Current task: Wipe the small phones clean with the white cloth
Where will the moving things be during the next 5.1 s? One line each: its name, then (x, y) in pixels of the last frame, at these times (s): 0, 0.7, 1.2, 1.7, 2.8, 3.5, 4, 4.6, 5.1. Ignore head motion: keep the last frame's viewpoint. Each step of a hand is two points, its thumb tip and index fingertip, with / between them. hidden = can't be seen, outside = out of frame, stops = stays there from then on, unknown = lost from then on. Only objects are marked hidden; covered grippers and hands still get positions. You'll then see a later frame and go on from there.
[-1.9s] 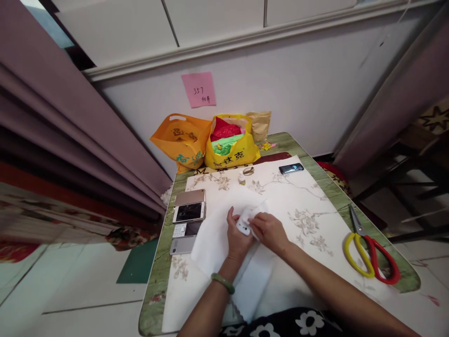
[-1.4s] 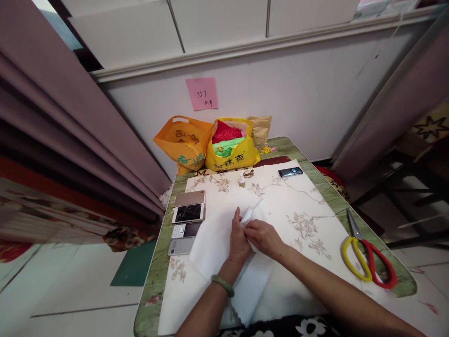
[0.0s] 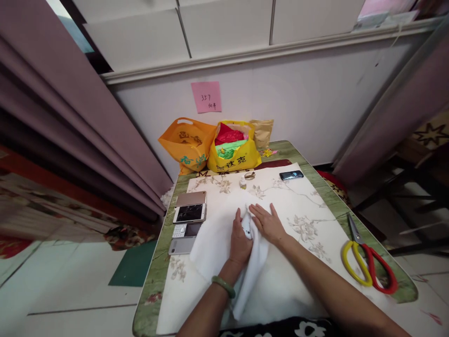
small white smartphone: (247, 227) (245, 228) (248, 225) (249, 222) (243, 217) (241, 229) (247, 229) stops
left hand: (252, 232)/(238, 211) (247, 232)/(238, 212) (249, 232)/(239, 212) (246, 229)/(238, 212) (232, 213)/(239, 210) (234, 214)/(248, 211) (242, 216)/(249, 213) (246, 217)/(251, 215) (246, 217)/(251, 214)
right hand: (254, 219)/(248, 208) (249, 227)/(243, 213) (259, 225)/(255, 213) (256, 246)/(245, 234) (281, 221)/(275, 213) (242, 236)/(239, 215) (258, 227)/(252, 212) (250, 246)/(242, 225) (254, 234)/(248, 216)

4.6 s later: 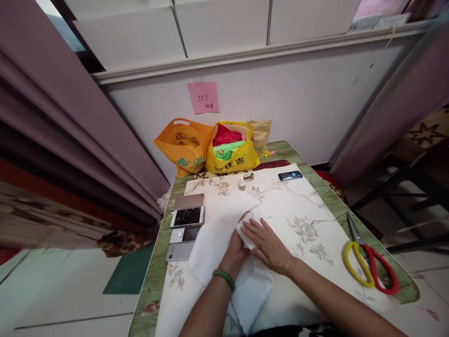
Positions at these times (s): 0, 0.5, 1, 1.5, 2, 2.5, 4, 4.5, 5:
small white smartphone: (246, 232) (250, 232) (248, 230) (250, 227) (251, 234) (250, 232) (248, 223) stops
white cloth: (233, 257) (232, 259) (233, 257) (234, 257) (244, 262) (232, 259) (237, 255) (250, 255) (236, 257)
left hand: (247, 220)/(252, 218) (246, 220)/(252, 217) (238, 216)/(251, 214) (243, 220)/(250, 214) (248, 225)/(254, 219) (249, 222)/(253, 219) (241, 217)/(247, 213) stops
right hand: (252, 250)/(243, 229) (255, 237)/(249, 219) (250, 235)/(245, 217) (264, 249)/(255, 235) (293, 235)/(290, 235) (255, 246)/(249, 240) (272, 228)/(269, 226) (309, 238)/(311, 238) (264, 224)/(261, 217)

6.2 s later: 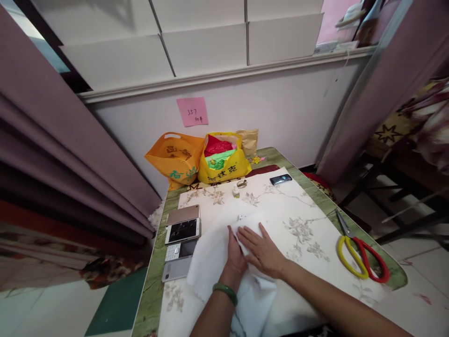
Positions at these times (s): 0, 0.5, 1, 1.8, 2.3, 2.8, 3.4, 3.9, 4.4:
small white smartphone: (241, 239) (244, 230) (245, 230) (246, 230) (248, 229) (248, 231) (241, 232) (242, 235) (243, 237)
white cloth: (235, 267) (234, 266) (231, 265) (248, 264) (253, 269) (251, 272) (230, 263) stops
right hand: (246, 257)/(238, 235) (250, 255)/(241, 237) (259, 226)/(253, 216) (271, 305)/(267, 298) (300, 231)/(302, 231) (277, 219)/(277, 225) (239, 242)/(238, 219) (242, 249)/(239, 225) (242, 253)/(238, 229)

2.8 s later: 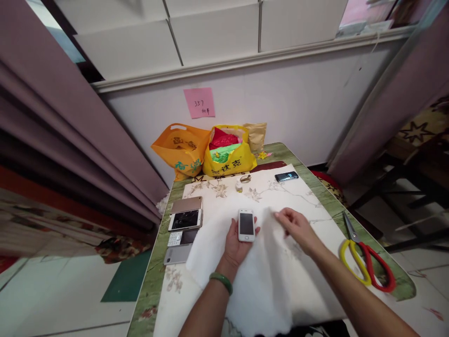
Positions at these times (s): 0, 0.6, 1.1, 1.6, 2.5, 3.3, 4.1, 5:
white cloth: (246, 265) (227, 254) (227, 255) (229, 256) (228, 257) (240, 260) (228, 259) (230, 259)
right hand: (276, 216)/(276, 222) (237, 235)/(238, 213) (240, 242)/(238, 219) (239, 246)/(236, 222) (243, 262)/(240, 233) (276, 320)/(283, 323) (244, 233)/(243, 213) (247, 246)/(240, 226)

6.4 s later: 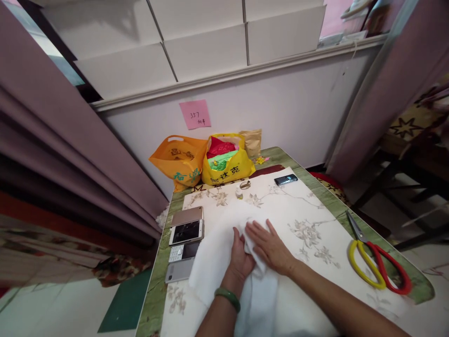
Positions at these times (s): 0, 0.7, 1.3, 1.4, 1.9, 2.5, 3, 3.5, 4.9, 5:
small white smartphone: (248, 241) (253, 238) (265, 238) (264, 237) (263, 232) (260, 234) (261, 249) (267, 232) (256, 226) (255, 226)
white cloth: (235, 268) (239, 269) (243, 263) (243, 264) (240, 265) (245, 271) (244, 275) (244, 269) (241, 275) (241, 274)
left hand: (240, 227)/(255, 227) (249, 228)/(258, 227) (269, 242)/(268, 253) (268, 241)/(266, 252) (258, 228)/(262, 239) (269, 241)/(264, 243) (262, 235)/(261, 245) (260, 227)/(262, 237) (250, 218)/(252, 232) (248, 217)/(251, 229)
right hand: (255, 248)/(247, 230) (262, 234)/(261, 215) (270, 229)/(267, 231) (270, 227)/(268, 230) (272, 226)/(273, 235) (274, 228)/(268, 230) (271, 234)/(265, 232) (278, 222)/(271, 228) (266, 237)/(267, 245) (266, 237)/(265, 243)

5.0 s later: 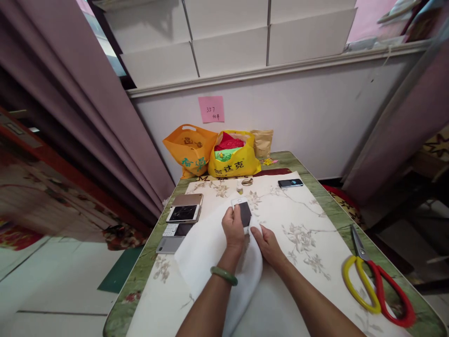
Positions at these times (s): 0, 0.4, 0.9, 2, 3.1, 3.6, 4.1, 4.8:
small white smartphone: (243, 215) (242, 220) (239, 247) (249, 220) (237, 227) (240, 224) (247, 232) (240, 220)
white cloth: (221, 257) (226, 260) (223, 267) (221, 256) (223, 259) (221, 259) (220, 255) (223, 257)
left hand: (238, 206)/(238, 218) (242, 224)/(237, 223) (246, 240)/(242, 245) (247, 218)/(243, 231) (242, 228)/(239, 224) (243, 224)/(242, 223) (248, 249)/(246, 234) (243, 225)/(232, 208)
right hand: (252, 229)/(251, 236) (260, 221)/(257, 225) (254, 227)/(250, 230) (256, 225)/(253, 231) (254, 226)/(250, 226) (249, 231)/(246, 230) (260, 221)/(256, 221) (254, 227)/(250, 227)

